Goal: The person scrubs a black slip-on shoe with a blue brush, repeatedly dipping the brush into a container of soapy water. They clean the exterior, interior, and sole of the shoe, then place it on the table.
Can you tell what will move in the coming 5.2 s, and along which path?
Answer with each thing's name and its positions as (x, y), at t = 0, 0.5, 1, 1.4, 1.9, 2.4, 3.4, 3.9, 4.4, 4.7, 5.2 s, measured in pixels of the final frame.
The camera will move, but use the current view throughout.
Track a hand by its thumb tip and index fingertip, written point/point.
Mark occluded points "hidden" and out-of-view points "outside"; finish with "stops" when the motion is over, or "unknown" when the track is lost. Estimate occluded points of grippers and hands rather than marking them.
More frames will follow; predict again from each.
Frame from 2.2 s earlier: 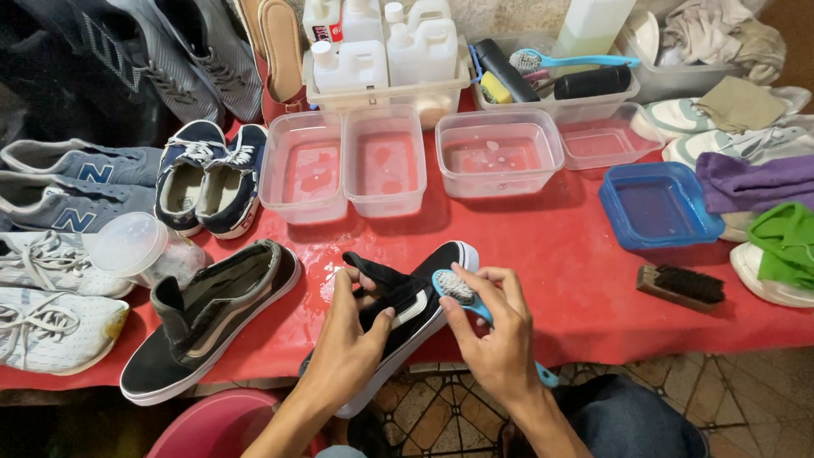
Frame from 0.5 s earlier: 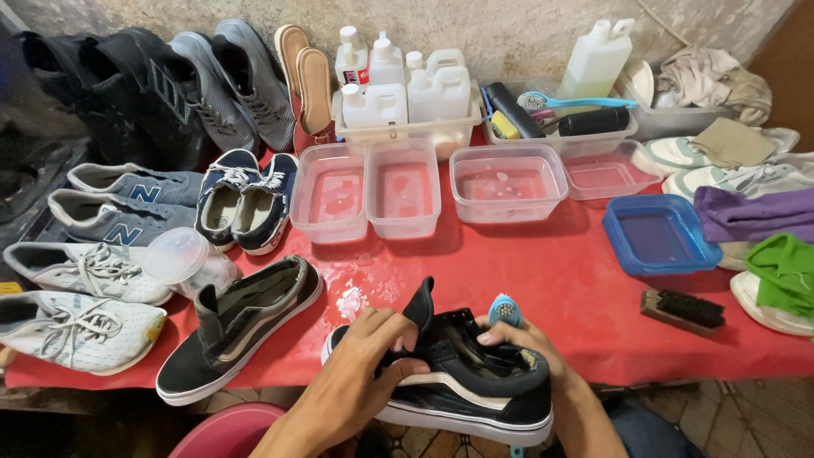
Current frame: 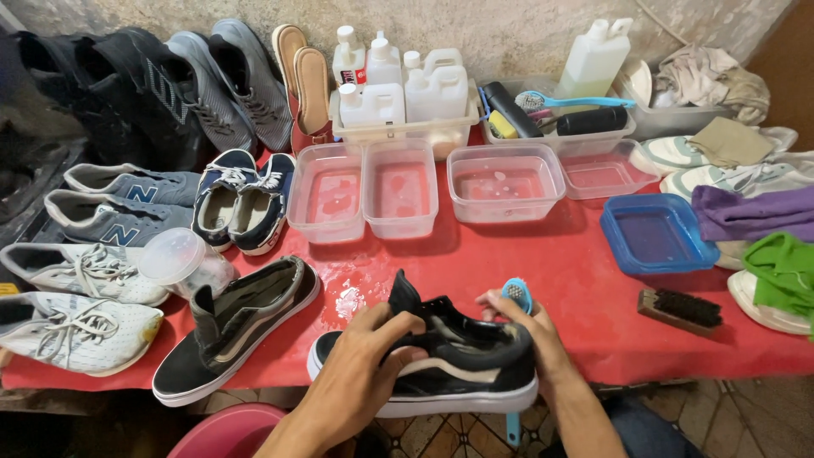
black sneaker with white stripe: (430, 364) (412, 301) (410, 339) (410, 342) (414, 341) (413, 342) (405, 349) (406, 339) (405, 342) (405, 343) (400, 350)
blue brush with white bristles: (515, 318) (491, 322) (471, 331) (468, 332) (471, 328) (486, 317) (459, 342) (455, 368) (454, 359) (468, 345) (461, 348)
left hand: (422, 350)/(423, 332) (399, 306)/(388, 309) (408, 305)/(418, 292) (406, 310)/(416, 298) (407, 311)/(419, 298) (407, 314)/(418, 302) (397, 314)/(417, 297) (397, 311)/(416, 292) (397, 313)/(414, 294) (395, 311)/(412, 294) (393, 307)/(409, 294)
right hand: (492, 295)/(485, 308) (476, 311)/(472, 295) (449, 325)/(449, 296) (446, 327)/(452, 295) (439, 328)/(448, 295) (457, 315)/(463, 282) (424, 348)/(426, 313) (395, 388)/(391, 357) (401, 387)/(395, 360) (415, 373)/(408, 347) (418, 370)/(411, 343)

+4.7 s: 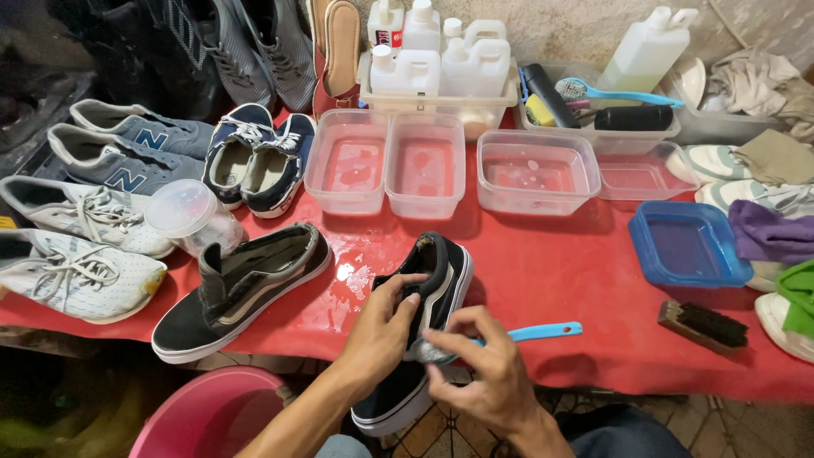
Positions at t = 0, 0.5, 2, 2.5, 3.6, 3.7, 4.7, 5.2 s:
blue brush with white bristles: (490, 340) (482, 342) (480, 326) (486, 319) (480, 312) (495, 304) (489, 307) (467, 336)
left hand: (414, 295)/(431, 278) (411, 290)/(428, 278) (417, 310)/(433, 296) (413, 305)/(432, 300) (401, 295)/(430, 302) (400, 294)/(431, 304) stops
right hand: (430, 362)/(426, 334) (434, 359)/(430, 330) (425, 359)/(421, 327) (433, 349)/(428, 320) (431, 327)/(432, 297) (438, 316)/(441, 285) (443, 308)/(450, 279) (422, 353)/(415, 322)

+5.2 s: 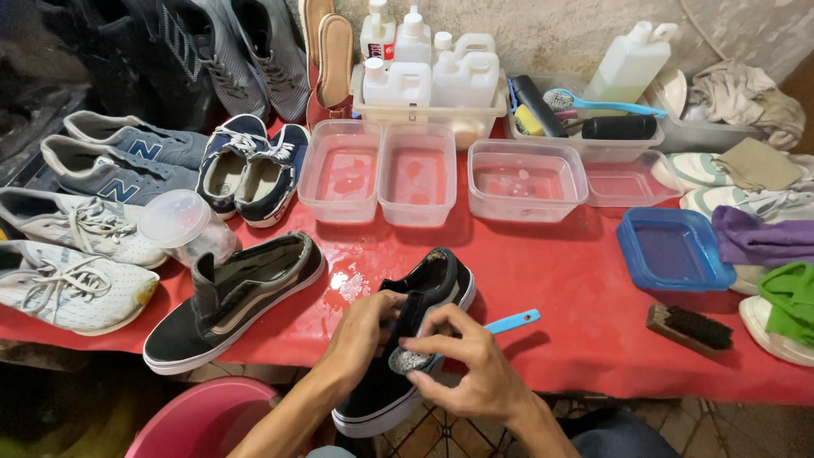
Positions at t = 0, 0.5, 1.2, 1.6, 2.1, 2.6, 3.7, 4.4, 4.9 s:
black sneaker with white stripe: (404, 341) (403, 340) (406, 342) (405, 340) (401, 301) (396, 309) (417, 298) (396, 305) (394, 306)
blue brush with white bristles: (458, 341) (494, 310) (477, 321) (503, 309) (543, 296) (545, 307) (460, 147) (464, 193) (485, 209)
left hand: (387, 296)/(418, 308) (410, 310)/(416, 305) (413, 312)/(429, 303) (427, 314)/(426, 303) (426, 315)/(420, 307) (425, 294)/(411, 304) (458, 319)/(420, 269) (438, 322)/(412, 266) (433, 323)/(411, 267)
right hand: (413, 359)/(406, 328) (454, 303)/(461, 275) (438, 315)/(445, 282) (462, 298)/(470, 270) (514, 281)/(525, 254) (529, 277)/(539, 260) (430, 151)/(419, 153) (430, 193)/(426, 174) (454, 206)/(445, 185)

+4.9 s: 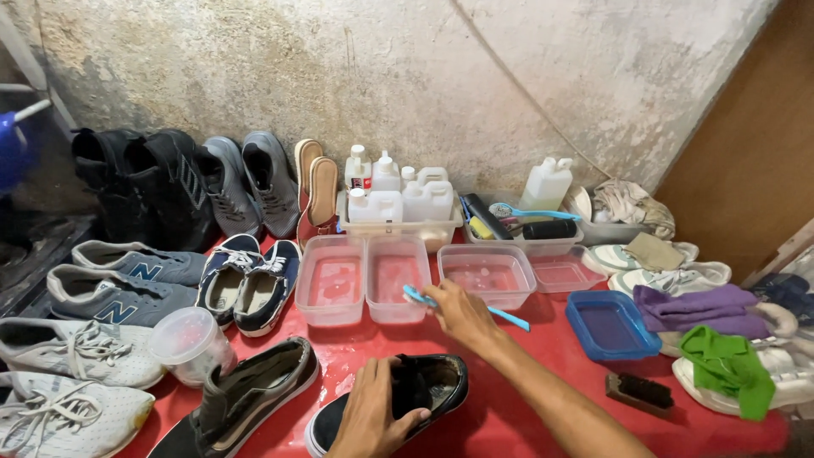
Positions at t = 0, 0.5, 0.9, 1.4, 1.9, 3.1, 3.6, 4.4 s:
black sneaker with white stripe: (392, 402) (394, 408) (397, 413) (407, 414) (414, 420) (421, 389) (391, 403) (431, 404)
blue brush with white bristles: (460, 307) (473, 309) (500, 393) (489, 395) (489, 393) (481, 410) (519, 368) (510, 401)
left hand: (429, 415)/(404, 363) (364, 381)/(364, 371) outside/(364, 386) (422, 428)/(393, 365) (416, 381)/(406, 382) (422, 404)/(414, 315) (403, 406)/(369, 357) (395, 416)/(404, 373)
right hand: (435, 306)/(426, 289) (468, 316)/(467, 303) (481, 388)/(486, 386) (469, 393)/(476, 393) (457, 386)/(474, 396) (443, 408)/(452, 357) (506, 364)/(509, 345) (450, 431)/(467, 372)

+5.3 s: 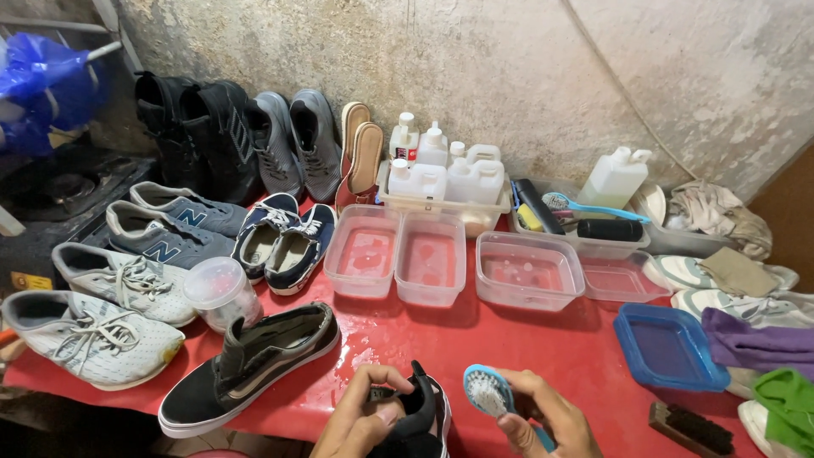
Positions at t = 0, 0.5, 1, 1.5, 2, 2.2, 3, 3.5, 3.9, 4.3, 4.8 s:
black sneaker with white stripe: (413, 420) (416, 423) (411, 433) (413, 435) (417, 437) (416, 436) (419, 433) (416, 435) (416, 434) (417, 429) (398, 374)
blue brush with white bristles: (515, 413) (517, 420) (488, 442) (474, 447) (490, 416) (488, 428) (478, 435) (485, 437) (486, 432) (540, 379) (500, 312)
left hand: (393, 419)/(409, 393) (391, 435)/(403, 400) (384, 455)/(404, 407) (398, 453)/(412, 408) (396, 456)/(410, 409) (400, 457)/(412, 411) outside/(411, 412) (394, 454)/(413, 412) (390, 457)/(412, 408) (427, 438)/(409, 395) (408, 417)/(409, 335)
right hand: (503, 415)/(492, 377) (485, 444)/(481, 390) outside/(449, 425) outside/(438, 435) (453, 455)/(454, 403) outside/(454, 416) outside/(445, 426) outside/(449, 421) (465, 456)/(454, 413) (523, 374)/(513, 343) (485, 310)/(473, 276)

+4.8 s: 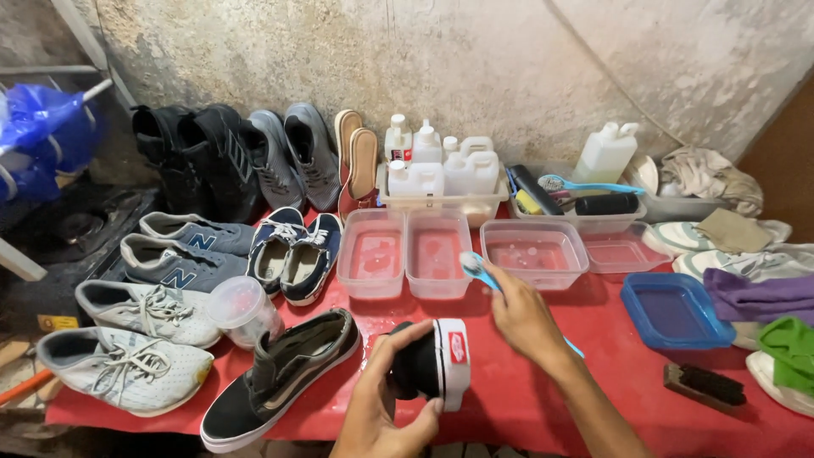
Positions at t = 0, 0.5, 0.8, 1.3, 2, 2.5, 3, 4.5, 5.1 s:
black sneaker with white stripe: (426, 363) (396, 349) (390, 351) (380, 346) (406, 366) (404, 365) (407, 366) (401, 377) (397, 381)
blue brush with white bristles: (511, 295) (458, 254) (462, 236) (478, 257) (489, 380) (472, 386) (471, 378) (484, 392) (465, 426)
left hand: (441, 401)/(432, 326) (411, 359)/(366, 322) (409, 354)/(346, 288) (392, 347)/(340, 289) (381, 333)/(347, 310) (372, 336)/(351, 318) (372, 344)/(352, 321) (363, 346)/(342, 332) (360, 344)/(337, 335)
right hand: (497, 294)/(481, 264) (451, 258)/(443, 263) (460, 248)/(449, 251) (479, 257)/(446, 231) (489, 403)/(475, 364) (477, 414)/(466, 374) (477, 414)/(465, 374) (485, 425)/(476, 385) (480, 440)/(470, 399)

